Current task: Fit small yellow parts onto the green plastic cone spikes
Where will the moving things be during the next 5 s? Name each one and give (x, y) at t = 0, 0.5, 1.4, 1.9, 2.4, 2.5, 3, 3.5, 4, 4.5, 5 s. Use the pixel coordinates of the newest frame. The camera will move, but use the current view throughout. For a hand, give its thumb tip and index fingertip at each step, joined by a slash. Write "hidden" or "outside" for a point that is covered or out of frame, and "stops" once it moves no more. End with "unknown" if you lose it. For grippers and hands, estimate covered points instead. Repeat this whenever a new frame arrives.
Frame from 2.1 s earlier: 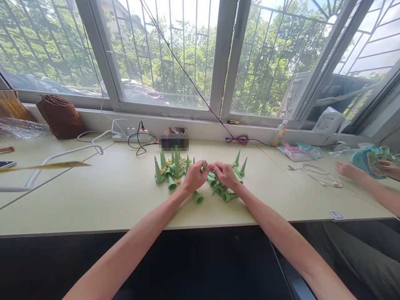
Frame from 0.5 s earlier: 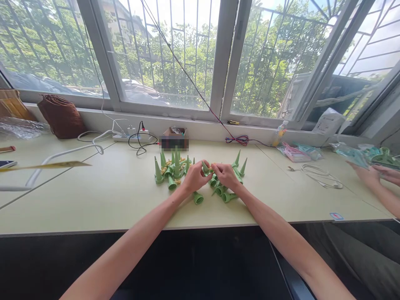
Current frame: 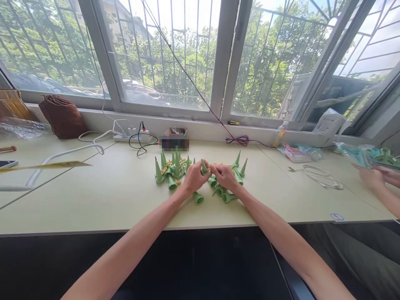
green plastic cone spike: (204, 167) (203, 167) (204, 168) (204, 168) (203, 167) (203, 167) (206, 167) (208, 166) (207, 164) (205, 158) (208, 162)
left hand: (211, 172)/(208, 169) (210, 171)/(207, 171) (209, 174)/(206, 173) (209, 173)/(206, 174) (210, 171)/(206, 171) (210, 171)/(206, 170) (210, 171)/(210, 167) (209, 170)/(211, 169) (210, 168)/(211, 166) (208, 163)/(209, 160) (211, 171)/(212, 165)
right hand: (211, 166)/(219, 176) (210, 169)/(214, 173) (210, 171)/(213, 176) (210, 170)/(214, 176) (210, 169)/(214, 173) (210, 169)/(213, 171) (212, 165)/(210, 167) (212, 165)/(211, 168) (213, 164)/(211, 166) (210, 168)/(210, 165) (212, 166)/(215, 173)

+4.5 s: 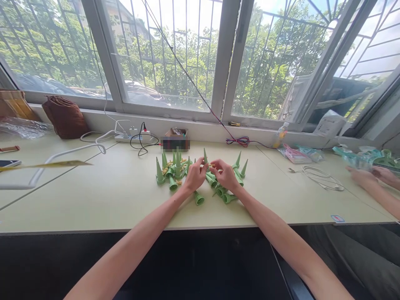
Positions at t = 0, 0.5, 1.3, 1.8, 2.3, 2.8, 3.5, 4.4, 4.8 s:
green plastic cone spike: (206, 158) (209, 163) (208, 161) (208, 163) (210, 165) (207, 161) (207, 161) (207, 159) (203, 158)
left hand: (209, 164)/(209, 161) (211, 172)/(213, 166) (210, 169)/(209, 159) (212, 171)/(211, 166) (211, 172)/(212, 168) (212, 169)/(210, 164) (210, 166)/(208, 163) (210, 165)/(209, 160) (207, 163)/(207, 162)
right hand: (211, 168)/(210, 165) (212, 167)/(216, 173) (213, 165)/(212, 167) (213, 165)/(214, 168) (214, 165)/(214, 168) (212, 168)/(211, 164) (212, 168)/(210, 173) (212, 167)/(210, 168) (210, 170)/(208, 165)

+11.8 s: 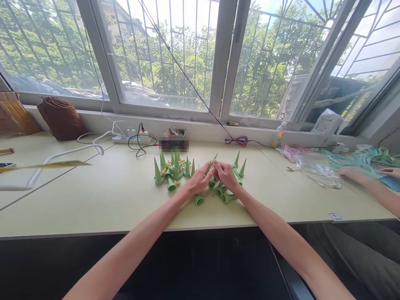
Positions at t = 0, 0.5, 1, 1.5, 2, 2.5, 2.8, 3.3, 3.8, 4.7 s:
left hand: (214, 169)/(217, 163) (213, 167)/(216, 162) (215, 171)/(216, 161) (214, 169)/(216, 163) (207, 166)/(208, 162) (209, 167)/(207, 167) (209, 168)/(208, 167) (211, 170)/(209, 169) stops
right hand: (215, 161)/(216, 175) (215, 161)/(216, 172) (215, 161)/(216, 169) (214, 162)/(215, 170) (219, 160)/(218, 166) (221, 165)/(217, 163) (218, 167)/(214, 169) stops

